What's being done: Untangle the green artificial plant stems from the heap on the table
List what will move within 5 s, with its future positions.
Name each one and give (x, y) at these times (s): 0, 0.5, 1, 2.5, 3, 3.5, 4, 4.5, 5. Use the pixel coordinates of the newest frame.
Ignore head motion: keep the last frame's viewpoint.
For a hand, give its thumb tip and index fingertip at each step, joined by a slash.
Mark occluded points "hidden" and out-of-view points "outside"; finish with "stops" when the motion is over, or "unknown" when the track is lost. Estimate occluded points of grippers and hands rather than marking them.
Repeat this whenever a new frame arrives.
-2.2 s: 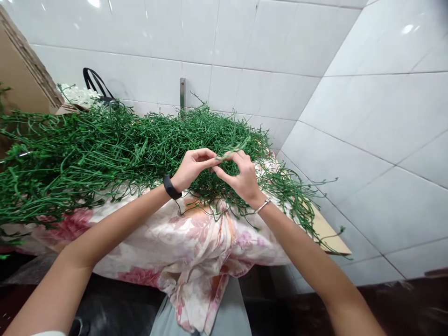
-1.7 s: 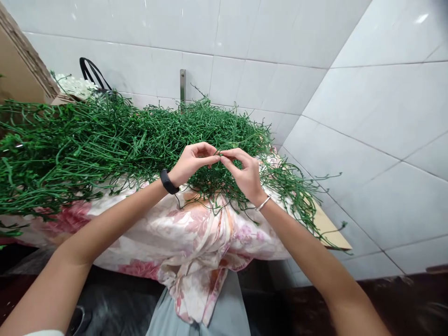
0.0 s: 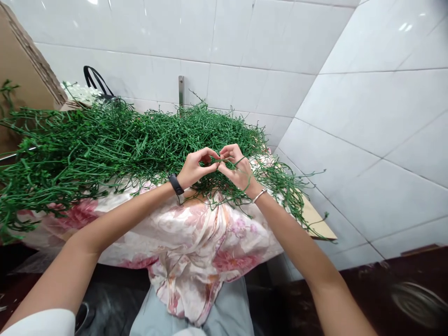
green artificial plant stem: (240, 161) (235, 161) (236, 170) (210, 142) (210, 160) (212, 152) (194, 146) (211, 146) (235, 164)
left hand: (220, 165)/(219, 160) (219, 162)/(218, 159) (219, 159)/(224, 157) (208, 141)/(208, 136) (210, 150)/(208, 151) (201, 151)/(193, 152) (206, 138)/(206, 149) (209, 143)/(204, 155) (212, 147)/(208, 161)
right hand: (220, 165)/(222, 155) (220, 163)/(223, 150) (223, 161)/(221, 148) (211, 136)/(198, 129) (212, 151)/(203, 140) (212, 156)/(212, 152) (208, 142)/(209, 150) (204, 155)/(207, 155) (213, 155)/(208, 158)

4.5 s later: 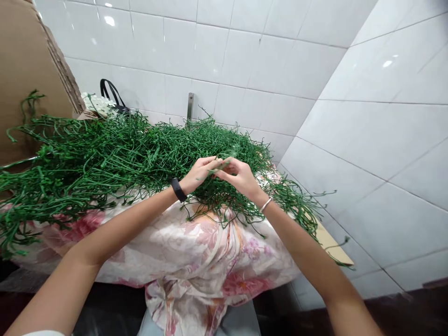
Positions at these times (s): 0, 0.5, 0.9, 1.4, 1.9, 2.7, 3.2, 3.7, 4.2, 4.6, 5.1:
green artificial plant stem: (224, 162) (248, 181) (235, 172) (223, 168) (230, 180) (242, 178) (230, 173) (201, 159) (200, 166) (193, 161) (197, 145)
left hand: (223, 159)/(217, 171) (225, 164)/(220, 177) (223, 164)/(218, 173) (225, 167)/(218, 175) (216, 178)/(213, 184) (216, 178)/(211, 184) (209, 170)/(208, 175) (209, 169)/(207, 170) (212, 170)/(210, 171) (214, 171)/(212, 172) (215, 174)/(215, 174)
right hand: (217, 171)/(219, 170) (225, 171)/(219, 173) (228, 173)/(222, 170) (227, 175)/(224, 175) (219, 184)/(218, 180) (215, 184)/(217, 183) (219, 177)/(223, 181) (223, 175)/(223, 174) (223, 175)/(221, 175) (224, 175)/(222, 175) (218, 183)/(220, 174)

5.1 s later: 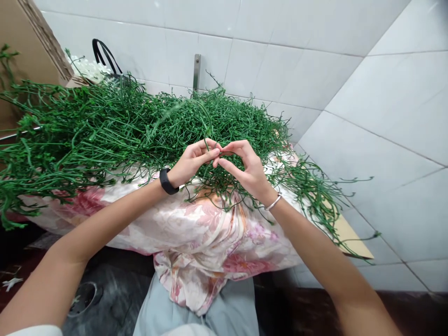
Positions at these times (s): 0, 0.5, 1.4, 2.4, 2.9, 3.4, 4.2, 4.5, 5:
green artificial plant stem: (199, 114) (207, 138) (215, 140) (205, 125) (210, 125) (212, 126) (187, 118) (242, 164) (227, 174)
left hand: (221, 151)/(222, 152) (224, 153)/(223, 154) (224, 155)/(218, 157) (222, 155)/(217, 157) (225, 160)/(221, 165) (225, 158)/(221, 165) (219, 150)/(217, 148) (223, 159)/(220, 154) (225, 164)/(215, 160)
right hand: (224, 162)/(228, 151) (231, 153)/(232, 149) (227, 156)/(228, 159) (222, 165)/(219, 153) (229, 169)/(219, 162) (230, 165)/(223, 161) (226, 157)/(228, 156) (230, 155)/(227, 155) (227, 159)/(224, 157)

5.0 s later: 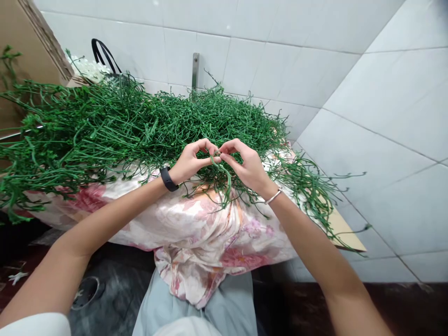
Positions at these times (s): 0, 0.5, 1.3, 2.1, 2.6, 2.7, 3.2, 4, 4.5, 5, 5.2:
green artificial plant stem: (224, 170) (250, 153) (208, 100) (271, 154) (293, 175) (266, 193) (277, 172) (166, 101) (160, 100) (179, 162) (173, 111)
left hand: (221, 160)/(213, 157) (222, 158)/(222, 157) (176, 131)/(177, 140) (210, 176)/(206, 182) (223, 195)/(218, 202) (221, 196)/(219, 198) (213, 189)/(214, 194) (176, 140)/(189, 146) (192, 129)/(205, 131) (218, 156)/(219, 152) (220, 156)/(220, 149)
right hand: (223, 155)/(221, 153) (233, 154)/(229, 159) (259, 146)/(252, 143) (232, 187)/(219, 182) (258, 177)/(261, 199) (249, 176)/(258, 193) (256, 166)/(270, 177) (257, 155)/(251, 148) (221, 169)/(223, 167) (233, 160)/(229, 159) (229, 163)/(226, 163)

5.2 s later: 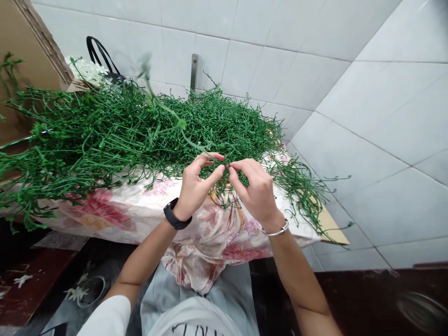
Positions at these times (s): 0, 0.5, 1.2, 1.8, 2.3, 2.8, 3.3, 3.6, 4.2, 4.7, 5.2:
green artificial plant stem: (181, 124) (241, 128) (233, 149) (227, 132) (219, 124) (195, 97) (192, 126) (203, 112) (250, 131) (194, 110) (222, 99)
left hand: (225, 166)/(224, 159) (220, 170)/(220, 168) (209, 159)/(212, 161) (218, 158)/(221, 154) (202, 156)/(204, 162) (208, 148)/(208, 149) (216, 154)/(216, 161) (222, 158)/(223, 164) (225, 172)/(223, 173) (215, 161)/(215, 159) (212, 158)/(214, 162)
right hand: (233, 172)/(229, 171) (234, 172)/(231, 173) (267, 150)/(256, 153) (221, 163)/(224, 164) (250, 150)/(245, 162) (221, 163)/(220, 160) (229, 159)/(223, 166) (235, 159)/(227, 165) (245, 164)/(233, 172) (236, 159)/(226, 155) (218, 172)/(226, 178)

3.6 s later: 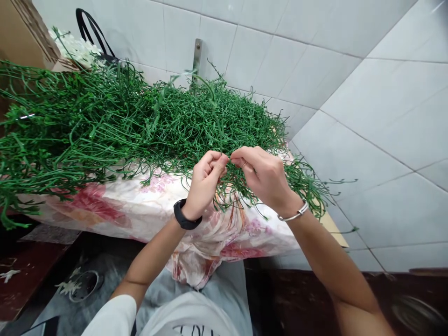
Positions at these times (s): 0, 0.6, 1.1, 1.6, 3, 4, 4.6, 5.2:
green artificial plant stem: (210, 103) (262, 127) (199, 100) (234, 87) (271, 105) (206, 91) (174, 99) (226, 147)
left hand: (229, 156)/(229, 163) (232, 172)/(228, 173) (220, 159)/(221, 157) (217, 156)/(219, 160) (220, 160)/(220, 159) (213, 158)/(210, 162) (192, 141)/(193, 147) (235, 187)/(229, 194)
right hand: (242, 158)/(233, 164) (254, 164)/(240, 172) (243, 158)/(231, 152) (223, 171)/(231, 177) (222, 167)/(221, 169) (214, 180)/(220, 177) (220, 191)/(225, 199) (259, 162)/(246, 160)

